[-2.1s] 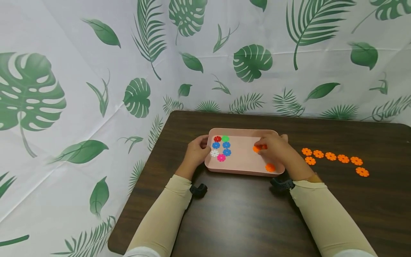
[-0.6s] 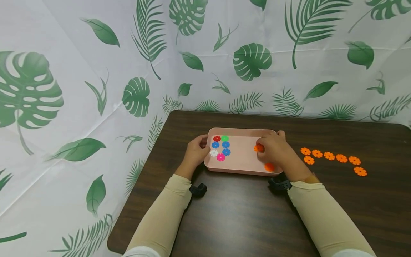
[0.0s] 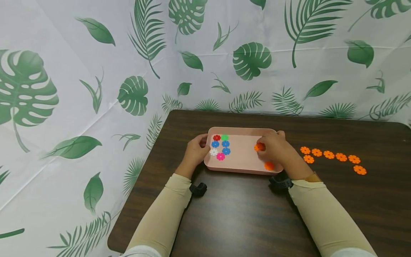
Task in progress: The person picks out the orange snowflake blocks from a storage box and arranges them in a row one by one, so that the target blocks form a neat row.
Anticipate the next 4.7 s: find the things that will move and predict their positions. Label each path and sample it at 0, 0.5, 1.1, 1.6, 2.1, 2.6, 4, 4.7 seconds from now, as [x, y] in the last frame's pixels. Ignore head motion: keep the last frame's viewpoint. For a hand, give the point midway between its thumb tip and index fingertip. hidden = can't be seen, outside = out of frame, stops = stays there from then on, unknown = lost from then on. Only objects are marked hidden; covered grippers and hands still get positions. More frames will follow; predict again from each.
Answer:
orange snowflake block: [259, 147] [270, 141] [296, 138] [316, 146] [326, 157] [322, 161] stops
right hand: [260, 150] [272, 141] [298, 139] [318, 148] [327, 159] [324, 163] [318, 153] [274, 137]

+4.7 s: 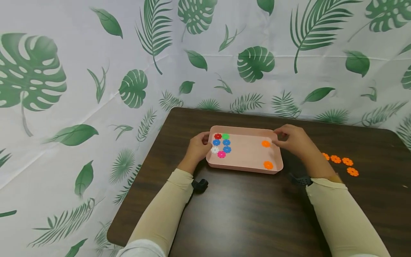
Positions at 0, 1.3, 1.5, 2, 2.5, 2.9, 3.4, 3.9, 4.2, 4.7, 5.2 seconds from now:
orange snowflake block: [266, 144] [265, 142] [265, 143] [265, 140] [280, 140] [306, 149] [333, 161] [331, 164] stops
right hand: [275, 138] [267, 144] [267, 144] [264, 144] [280, 141] [306, 149] [333, 162] [334, 165] [333, 164] [332, 165] [321, 153]

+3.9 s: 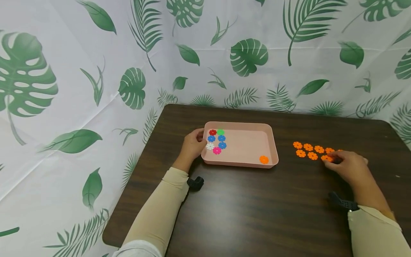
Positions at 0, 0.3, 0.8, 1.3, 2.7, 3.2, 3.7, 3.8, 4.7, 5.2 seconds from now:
orange snowflake block: [264, 159] [264, 159] [264, 159] [264, 159] [263, 159] [262, 158] [271, 145] [278, 144] [300, 154] [300, 155]
right hand: [328, 159] [327, 158] [327, 159] [316, 147] [263, 161] [263, 160] [273, 147] [280, 146] [305, 158] [298, 158]

